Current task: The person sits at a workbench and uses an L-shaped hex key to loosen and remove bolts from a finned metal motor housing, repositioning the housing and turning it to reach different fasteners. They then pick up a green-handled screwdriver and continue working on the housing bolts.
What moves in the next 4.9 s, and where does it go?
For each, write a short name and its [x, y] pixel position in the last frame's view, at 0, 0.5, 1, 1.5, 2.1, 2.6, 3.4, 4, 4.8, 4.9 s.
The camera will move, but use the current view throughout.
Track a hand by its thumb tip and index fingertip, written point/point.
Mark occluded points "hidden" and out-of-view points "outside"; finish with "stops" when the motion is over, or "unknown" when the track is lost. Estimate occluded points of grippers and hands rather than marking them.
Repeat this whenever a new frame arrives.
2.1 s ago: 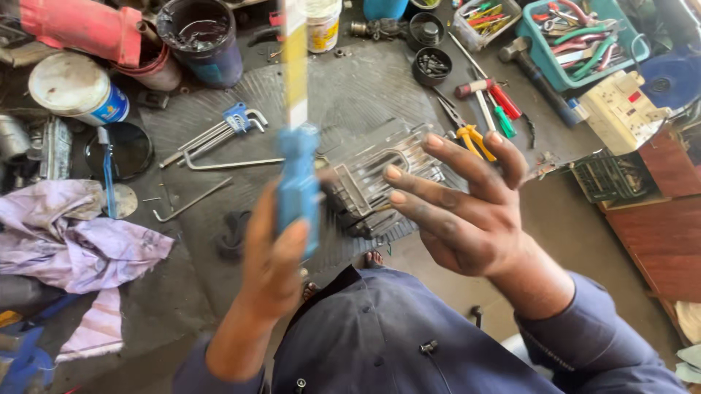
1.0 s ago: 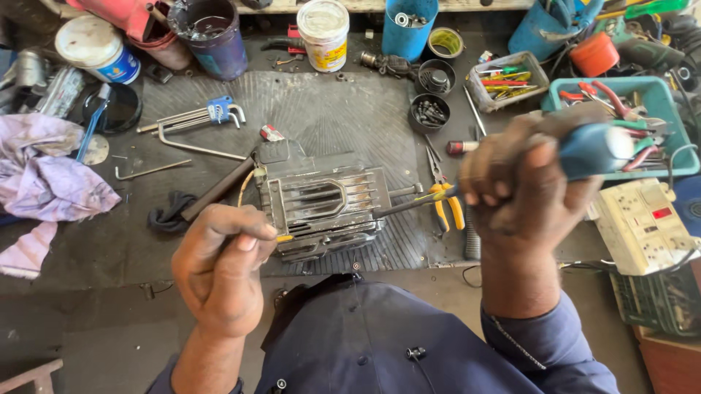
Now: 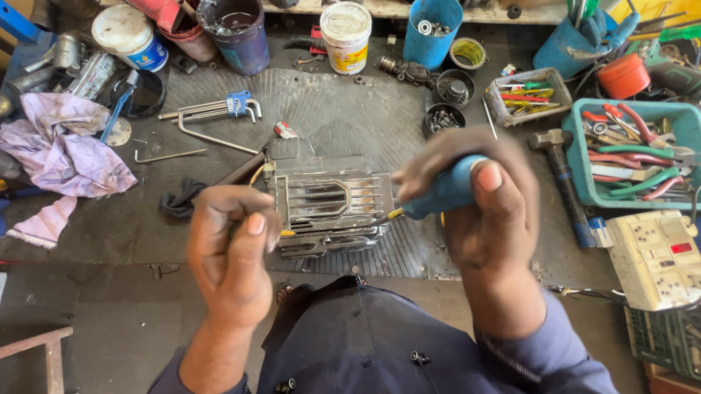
blue-handled screwdriver: [416, 205] [409, 199] [406, 228] [433, 254] [447, 262] [430, 272] [440, 219] [419, 322] [407, 306] [419, 319]
green-handled screwdriver with yellow shaft: [285, 233] [272, 230] [258, 227] [265, 219] [260, 208] [268, 199] [263, 192] [248, 182] [272, 180] [279, 152]
finned metal motor housing: [331, 205] [331, 205] [331, 205] [331, 205] [331, 205] [325, 204] [322, 196] [325, 188] [324, 176] [327, 173]
hammer with red-and-white head and brown handle: [243, 172] [243, 172] [243, 172] [243, 172] [243, 172] [240, 158] [238, 158] [258, 148] [267, 132] [267, 132]
left hand: [256, 220]/[263, 216] [218, 211]/[234, 241] [216, 216]/[234, 245] [231, 256]/[242, 277] [220, 244]/[228, 269] [239, 243]/[233, 260] [219, 236]/[221, 251] [207, 208]/[195, 222] [241, 215]/[232, 231] [257, 179]/[244, 199]
right hand: [498, 192]/[446, 200] [475, 145]/[456, 174] [525, 217]/[472, 233] [535, 314]/[515, 297] [535, 316]/[540, 315] [522, 299]/[523, 315] [519, 252]/[511, 294] [435, 376]/outside [432, 355]/[464, 377] [449, 370]/outside

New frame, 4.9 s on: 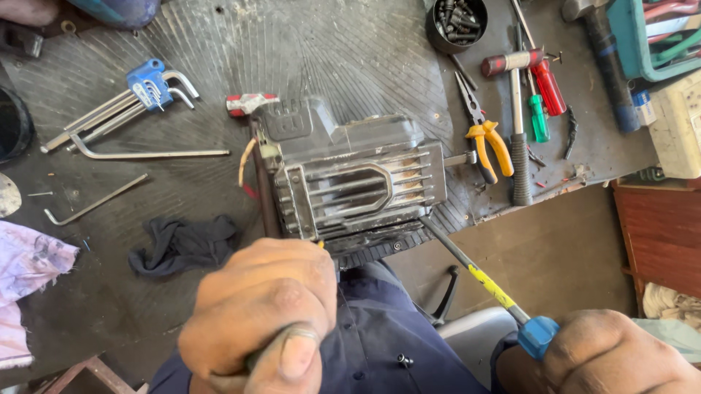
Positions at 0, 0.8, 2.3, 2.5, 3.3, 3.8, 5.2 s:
blue-handled screwdriver: [527, 324] hidden [588, 361] [594, 365] [633, 391] outside [567, 315]
green-handled screwdriver with yellow shaft: [320, 245] [318, 198] [174, 309] stops
finned metal motor housing: [353, 181] [362, 160] [380, 167] stops
hammer with red-and-white head and brown handle: [265, 186] [269, 149] [281, 178] stops
left hand: [321, 329]/[298, 336] [284, 250]/[279, 275] outside outside [516, 259]/[543, 245] outside outside/[431, 310]

